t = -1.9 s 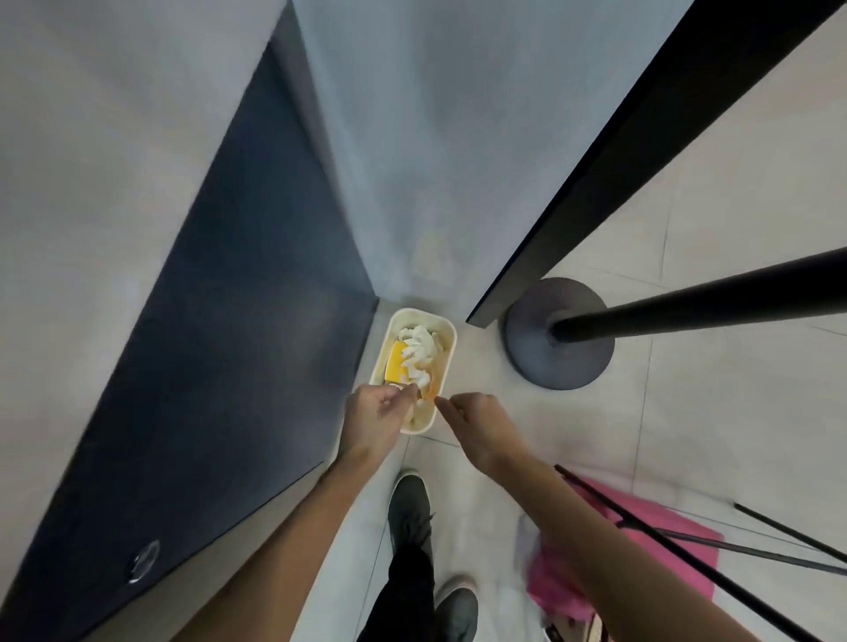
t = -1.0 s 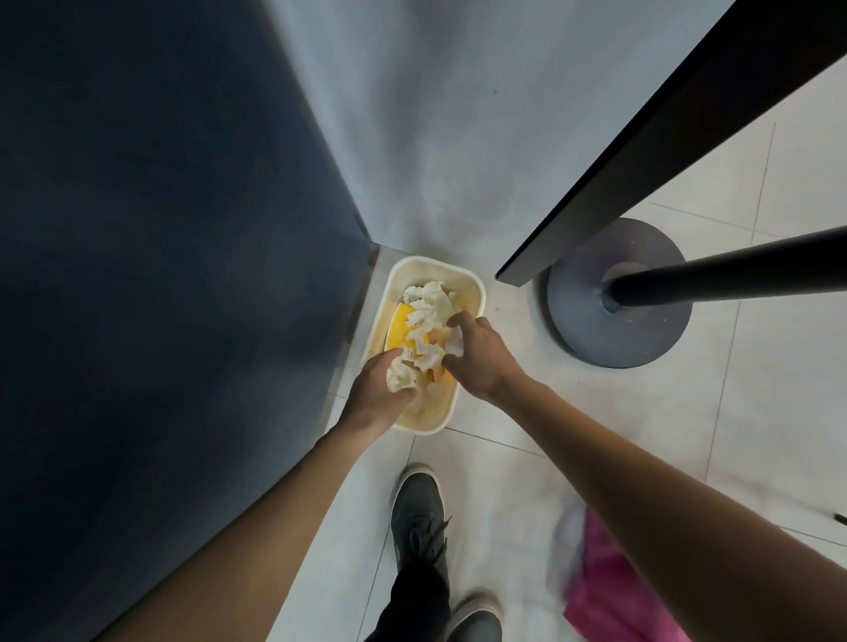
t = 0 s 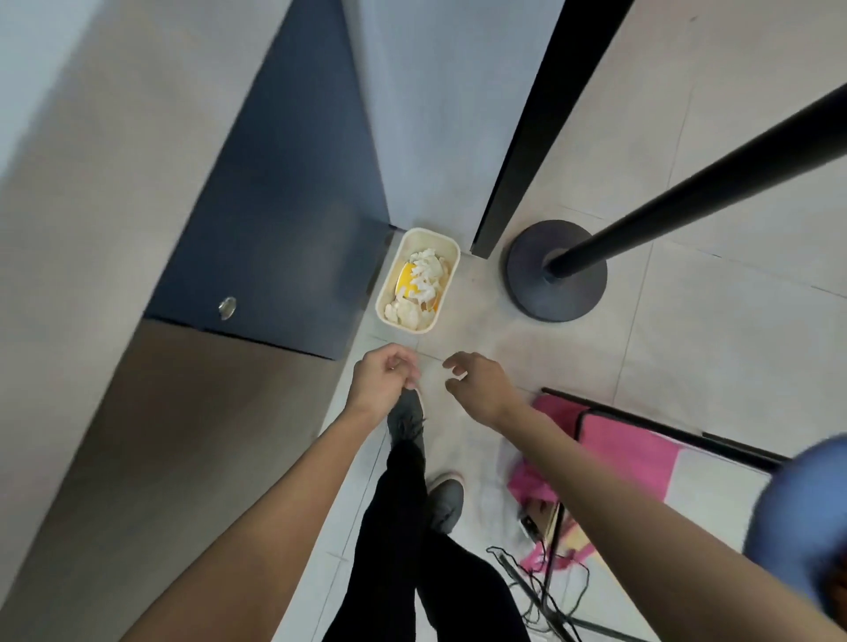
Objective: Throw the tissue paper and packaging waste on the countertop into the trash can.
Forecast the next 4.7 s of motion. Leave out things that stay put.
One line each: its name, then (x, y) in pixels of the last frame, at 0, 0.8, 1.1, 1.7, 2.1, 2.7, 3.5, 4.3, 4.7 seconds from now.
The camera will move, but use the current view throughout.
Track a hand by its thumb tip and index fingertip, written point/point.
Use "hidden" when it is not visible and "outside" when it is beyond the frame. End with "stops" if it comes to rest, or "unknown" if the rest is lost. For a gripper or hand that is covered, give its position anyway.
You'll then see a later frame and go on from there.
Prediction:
small crumpled white tissue: hidden outside outside outside outside hidden hidden outside (224, 393)
crumpled white tissue: hidden outside outside outside outside hidden hidden hidden (475, 475)
left hand: (398, 372)/(417, 367) outside unknown
right hand: (452, 380)/(445, 366) outside unknown

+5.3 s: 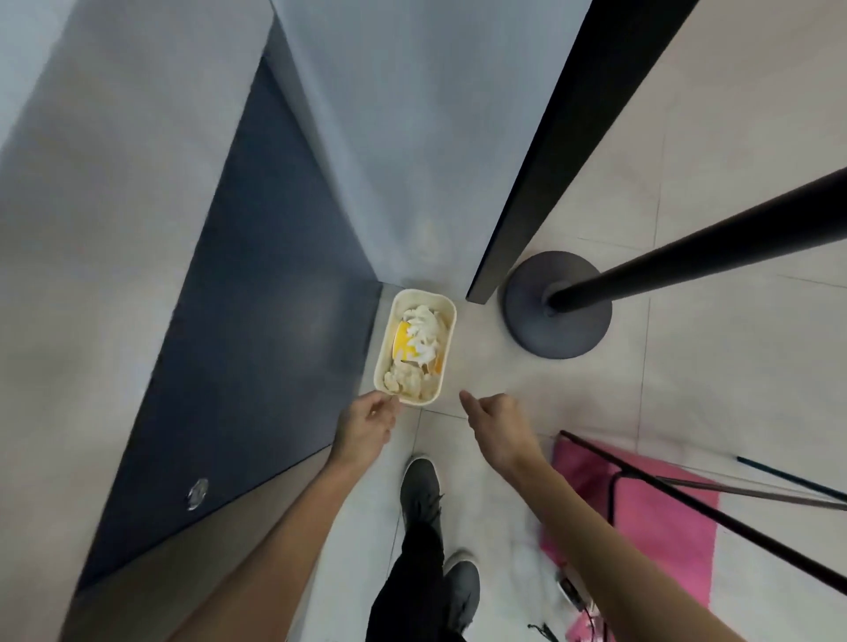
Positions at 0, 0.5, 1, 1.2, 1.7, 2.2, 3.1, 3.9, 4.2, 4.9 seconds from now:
left hand: (396, 399)/(397, 420) (418, 361)/(420, 376) (414, 385)/(421, 376) (422, 395)/(420, 385) (421, 399)/(425, 393) (424, 407)/(434, 409) outside unknown
right hand: (463, 391)/(487, 430) (441, 366)/(458, 391) (432, 355)/(442, 376) (425, 341)/(430, 358) (440, 330)/(446, 313) (463, 396)/(453, 398) outside unknown

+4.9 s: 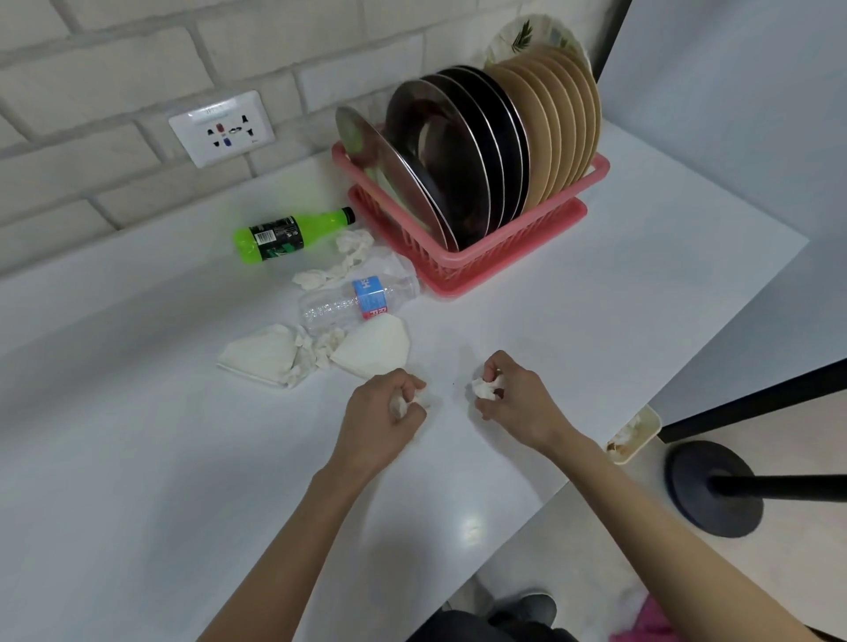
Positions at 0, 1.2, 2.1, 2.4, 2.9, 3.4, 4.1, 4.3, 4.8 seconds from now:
crumpled white tissue: (409, 404) (445, 402) (756, 454) (769, 448) hidden hidden (621, 442) (629, 441) (629, 441)
crumpled white tissue: (486, 388) (610, 434) hidden hidden hidden hidden (640, 425) stops
left hand: (416, 407)/(408, 405) (446, 409)/(467, 402) (801, 453)/(778, 481) (814, 465)/(782, 463) (719, 419)/(708, 428) (640, 430)/(645, 434) (619, 448)/(621, 437) (621, 441)/(626, 437) (654, 453)/(659, 457)
right hand: (487, 400)/(490, 387) (578, 419)/(604, 454) (800, 477)/outside (839, 483)/outside (748, 442)/(774, 464) (670, 434)/(659, 441) (640, 436)/(642, 422) (647, 445)/(645, 434) (685, 466)/(674, 462)

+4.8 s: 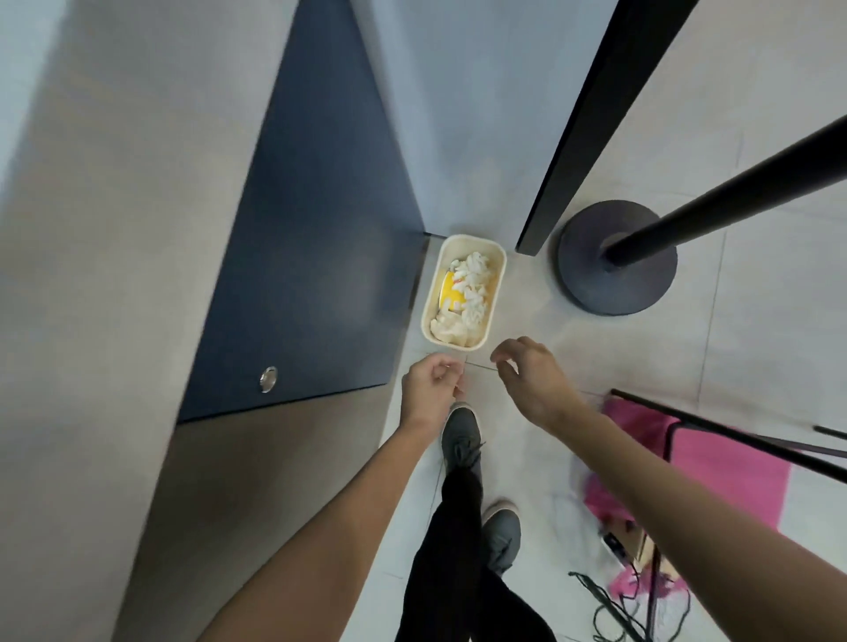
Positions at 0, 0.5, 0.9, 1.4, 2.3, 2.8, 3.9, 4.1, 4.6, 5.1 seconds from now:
left hand: (456, 371)/(464, 375) outside/(372, 631) unknown
right hand: (504, 362)/(492, 360) outside/(409, 573) unknown

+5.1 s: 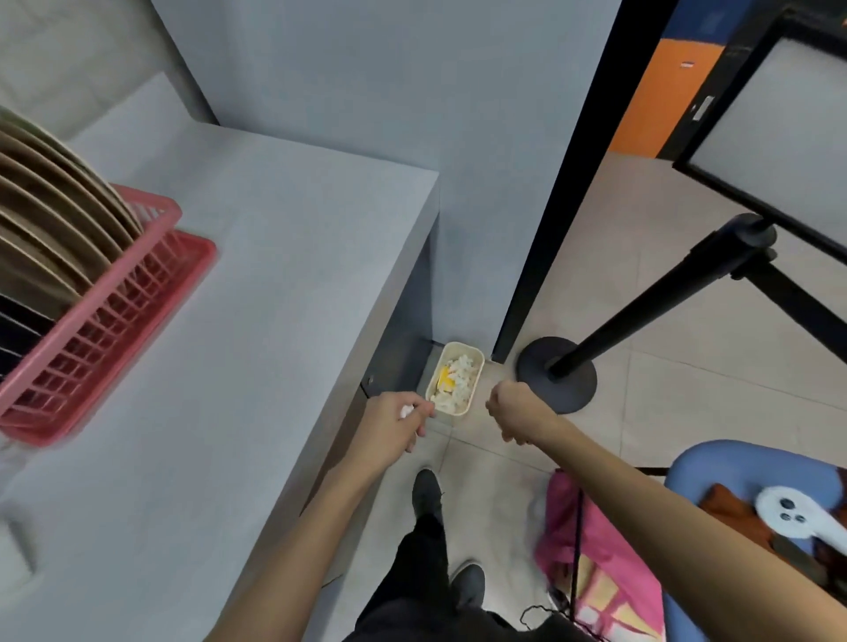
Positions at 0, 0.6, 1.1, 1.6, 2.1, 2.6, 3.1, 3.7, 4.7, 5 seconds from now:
crumpled white tissue: (406, 412) (437, 327) (442, 356) (445, 374) (447, 386) (451, 392) (451, 392) hidden hidden hidden
folded white triangular napkin: (11, 560) (11, 560) (11, 560) (11, 560) (11, 560) (11, 560) (11, 560) (11, 560) (11, 560) outside
left hand: (431, 402)/(435, 420) (456, 324)/(455, 342) (452, 333)/(447, 355) (453, 367)/(454, 384) (453, 385)/(454, 380) (453, 392)/(457, 386) (458, 390)/(463, 384) (393, 486)/(398, 458) outside outside
right hand: (497, 415)/(499, 422) (479, 338)/(490, 350) (481, 349)/(491, 367) (475, 368)/(481, 381) (463, 368)/(463, 364) (474, 370)/(476, 352) (489, 396)/(486, 373) (426, 475)/(410, 444) outside outside

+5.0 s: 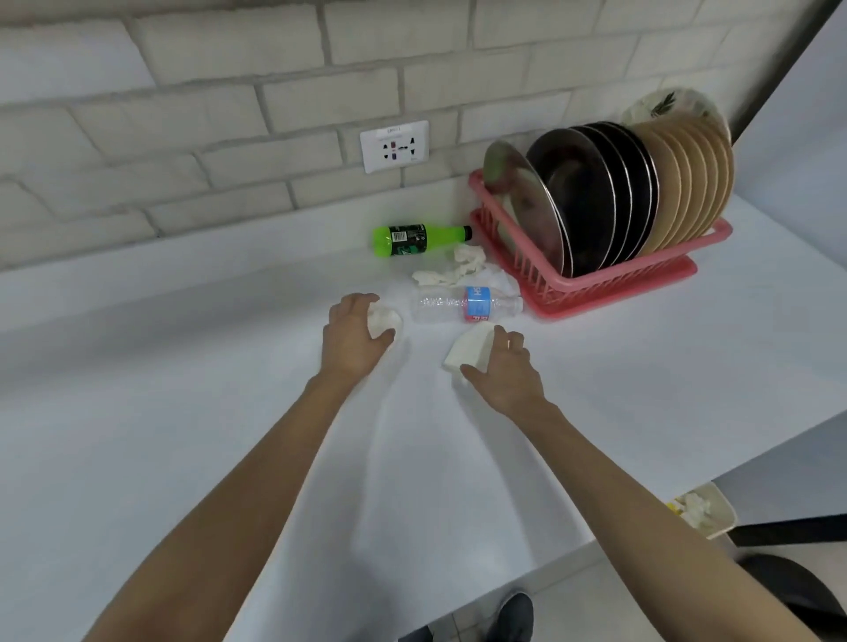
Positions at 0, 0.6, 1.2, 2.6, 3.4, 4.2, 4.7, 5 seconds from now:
folded white paper napkin: (381, 319) (390, 330) (502, 375) (833, 516) (707, 520) (680, 519) stops
folded white triangular napkin: (471, 348) (473, 362) (577, 423) outside (752, 564) (704, 507) stops
left hand: (389, 332)/(376, 300) (378, 349)/(384, 320) (480, 368)/(501, 347) (820, 498)/(832, 501) (695, 503)/(701, 504) (672, 506)/(678, 499) (686, 509)/(692, 514) (722, 529)/(739, 534)
right hand: (464, 367)/(500, 328) (464, 376)/(508, 338) (586, 422)/(598, 400) outside (761, 557)/(759, 552) (720, 521)/(732, 519) (746, 570)/(736, 562) (786, 585)/(771, 575)

